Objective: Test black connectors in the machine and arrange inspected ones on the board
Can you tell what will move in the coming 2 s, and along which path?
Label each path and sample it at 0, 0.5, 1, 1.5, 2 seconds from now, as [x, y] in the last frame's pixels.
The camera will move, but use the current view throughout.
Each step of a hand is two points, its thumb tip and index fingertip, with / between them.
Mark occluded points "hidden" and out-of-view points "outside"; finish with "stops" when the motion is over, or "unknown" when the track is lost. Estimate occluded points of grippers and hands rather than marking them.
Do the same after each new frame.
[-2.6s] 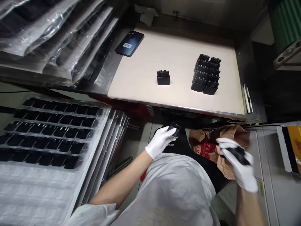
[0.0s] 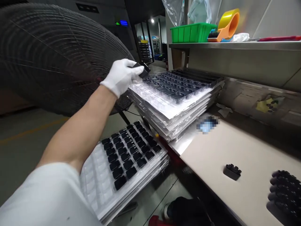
black plastic connector: [142, 69] [163, 93] hidden hidden hidden
black plastic connector: [232, 171] [232, 171] [232, 171] [234, 173] [183, 203]
left hand: [144, 71]/[143, 69] [164, 89]/[160, 87] [167, 98]/[164, 101] [236, 179]/[231, 169] [188, 212]/[186, 199]

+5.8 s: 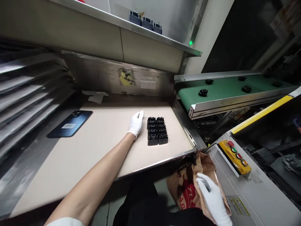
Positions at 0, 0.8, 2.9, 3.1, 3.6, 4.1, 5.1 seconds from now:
black plastic connector: [209, 82] [209, 82] [209, 82] [210, 88] [215, 123] [210, 198] [208, 189]
black plastic connector: [203, 93] [203, 93] hidden hidden [221, 156] [218, 201] [212, 194]
left hand: [142, 112]/[145, 116] [156, 116]/[157, 117] [204, 86]/[205, 79] [207, 86]/[205, 83] [221, 125]/[211, 116] [217, 210]/[207, 186] [210, 192]/[212, 174]
right hand: [199, 181]/[197, 176] [155, 115]/[156, 118] [210, 147]/[206, 143] [216, 145]/[217, 136] [224, 153]/[221, 147] [219, 203]/[221, 184] [212, 192]/[216, 170]

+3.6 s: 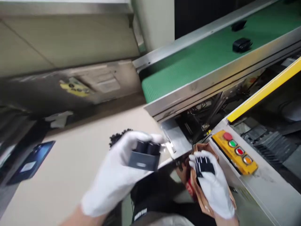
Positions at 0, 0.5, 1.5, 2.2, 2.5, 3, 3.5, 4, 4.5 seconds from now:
black plastic connector: [145, 156] outside outside outside outside outside outside outside outside
black plastic connector: [205, 167] outside outside [185, 213] outside outside outside outside [180, 225]
left hand: [157, 159]/[150, 133] outside outside/[173, 218] outside/[173, 205] outside/[159, 223] outside/[154, 212] outside/[144, 223] outside/[151, 209] outside
right hand: [201, 172]/[201, 157] outside outside/[179, 212] outside/[181, 206] outside outside outside outside/[159, 215] outside

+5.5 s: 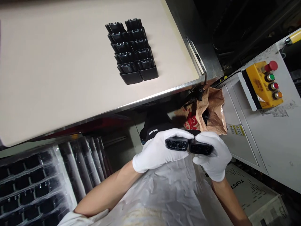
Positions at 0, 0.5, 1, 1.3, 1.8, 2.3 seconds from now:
black plastic connector: [177, 144] [178, 144] [171, 139] [159, 135] [44, 16] [110, 17]
black plastic connector: [201, 148] [202, 150] [197, 133] [183, 134] [177, 61] [129, 8]
left hand: [192, 155]/[192, 138] [192, 157]/[192, 138] [173, 129]/[183, 133] [166, 136]/[167, 123] [64, 22]/outside outside
right hand: [191, 159]/[196, 138] [189, 155]/[198, 139] [207, 130]/[194, 129] [186, 130]/[181, 124] [169, 62]/[175, 42] outside

